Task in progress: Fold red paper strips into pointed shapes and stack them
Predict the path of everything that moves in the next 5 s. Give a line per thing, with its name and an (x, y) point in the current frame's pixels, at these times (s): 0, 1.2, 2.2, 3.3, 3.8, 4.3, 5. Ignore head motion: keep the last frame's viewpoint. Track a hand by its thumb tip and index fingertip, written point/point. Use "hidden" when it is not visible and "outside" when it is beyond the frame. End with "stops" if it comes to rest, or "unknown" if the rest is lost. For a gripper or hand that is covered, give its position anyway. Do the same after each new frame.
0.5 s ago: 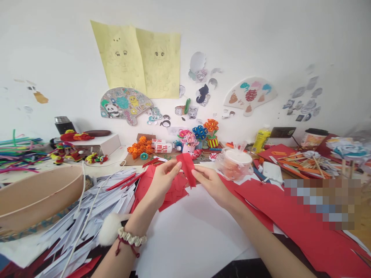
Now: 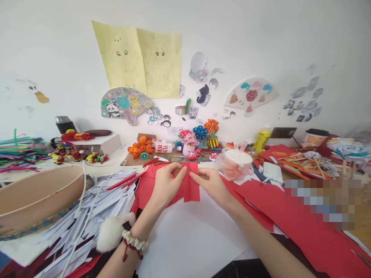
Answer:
small folded red paper strip: (190, 181) (197, 182) (199, 185) stops
left hand: (186, 168)/(186, 175) (191, 168)/(189, 171) (195, 171)/(189, 175) (191, 169)/(190, 172) (190, 169)/(188, 172) (190, 170)/(189, 173) (188, 166)/(189, 174)

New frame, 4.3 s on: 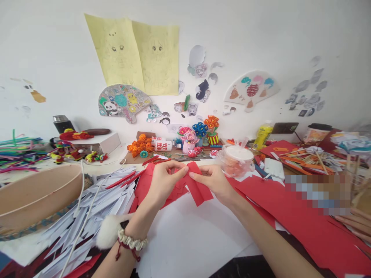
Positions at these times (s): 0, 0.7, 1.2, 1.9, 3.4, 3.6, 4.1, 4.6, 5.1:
small folded red paper strip: (198, 184) (199, 183) (200, 180) (200, 181) (202, 183) (198, 178) (203, 162) (194, 156) (194, 154)
left hand: (189, 168)/(189, 171) (187, 163)/(188, 172) (190, 169)/(188, 180) (190, 169)/(189, 176) (189, 169)/(187, 175) (187, 169)/(186, 173) (194, 168)/(189, 171) (195, 172)/(190, 179) (187, 171)/(189, 158)
right hand: (191, 174)/(185, 173) (192, 174)/(187, 172) (194, 170)/(190, 169) (194, 171)/(191, 169) (192, 175)/(189, 173) (191, 174)/(189, 170) (194, 167)/(195, 174) (197, 163)/(197, 168) (198, 163)/(198, 167)

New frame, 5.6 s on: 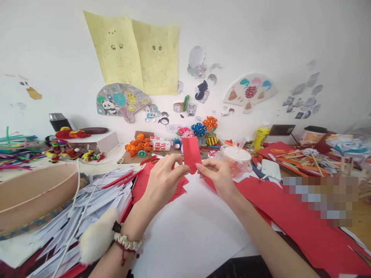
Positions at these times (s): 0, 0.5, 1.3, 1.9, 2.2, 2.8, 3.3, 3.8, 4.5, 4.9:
small folded red paper strip: (192, 154) (195, 151) (197, 155) (196, 157) (197, 159) (199, 157) (195, 157) (187, 171) (191, 180) (192, 178)
left hand: (184, 169)/(189, 171) (187, 163)/(188, 168) (188, 166)/(187, 174) (189, 167)/(188, 175) (188, 166)/(187, 177) (192, 172)/(188, 182) (186, 166)/(184, 176) (185, 166)/(183, 169) (188, 169)/(188, 168) (189, 167)/(188, 169)
right hand: (197, 166)/(198, 171) (194, 166)/(192, 166) (192, 170)/(189, 170) (192, 169)/(192, 173) (192, 172)/(192, 175) (193, 171)/(193, 175) (191, 171)/(188, 172) (187, 179)/(182, 178) (190, 169)/(186, 174) (190, 170)/(186, 174)

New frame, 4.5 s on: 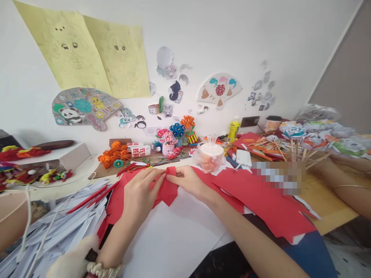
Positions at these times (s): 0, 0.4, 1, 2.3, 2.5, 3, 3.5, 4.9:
small folded red paper strip: (168, 186) (169, 184) (171, 181) (173, 181) (173, 180) (174, 178) (174, 178) (164, 167)
left hand: (163, 176)/(165, 174) (165, 173)/(164, 175) (162, 174)/(163, 176) (162, 173)/(161, 182) (164, 174)/(162, 184) (166, 174)/(162, 188) (165, 175)/(163, 182) (165, 170)/(161, 177)

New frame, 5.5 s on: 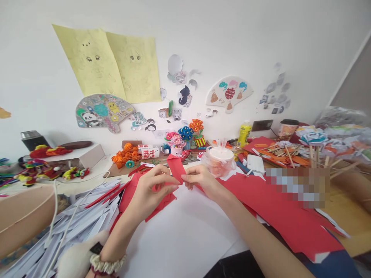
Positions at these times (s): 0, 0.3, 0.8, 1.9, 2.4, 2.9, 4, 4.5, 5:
small folded red paper strip: (176, 169) (176, 164) (178, 161) (180, 165) (183, 163) (182, 166) (179, 170) (177, 181) (178, 199)
left hand: (176, 184)/(179, 186) (173, 176)/(172, 170) (174, 173)/(172, 179) (177, 176)/(176, 185) (181, 178)/(179, 187) (176, 176)/(175, 185) (173, 174)/(172, 183) (173, 183)/(171, 184) (170, 196)/(168, 203)
right hand: (180, 176)/(183, 183) (178, 174)/(180, 180) (177, 176)/(175, 177) (177, 176)/(178, 180) (179, 175)/(182, 179) (178, 178)/(181, 181) (178, 174)/(178, 179) (182, 168)/(181, 167) (186, 194)/(188, 193)

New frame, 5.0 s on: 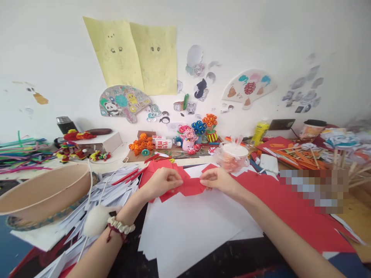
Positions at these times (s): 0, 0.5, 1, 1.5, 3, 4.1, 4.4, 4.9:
small folded red paper strip: (191, 186) (194, 200) (195, 201) (196, 202) (197, 203) (196, 204) stops
left hand: (185, 183)/(182, 188) (185, 195)/(186, 198) (186, 195)/(188, 198) (188, 199)/(191, 200) (187, 200)/(188, 204) (174, 206)/(186, 206) (181, 200)/(190, 202) (187, 200)/(187, 198)
right hand: (198, 183)/(199, 183) (203, 196)/(201, 195) (206, 196)/(200, 196) (206, 196)/(198, 194) (205, 197)/(202, 200) (217, 207)/(200, 199) (213, 202)/(199, 197) (199, 200)/(200, 199)

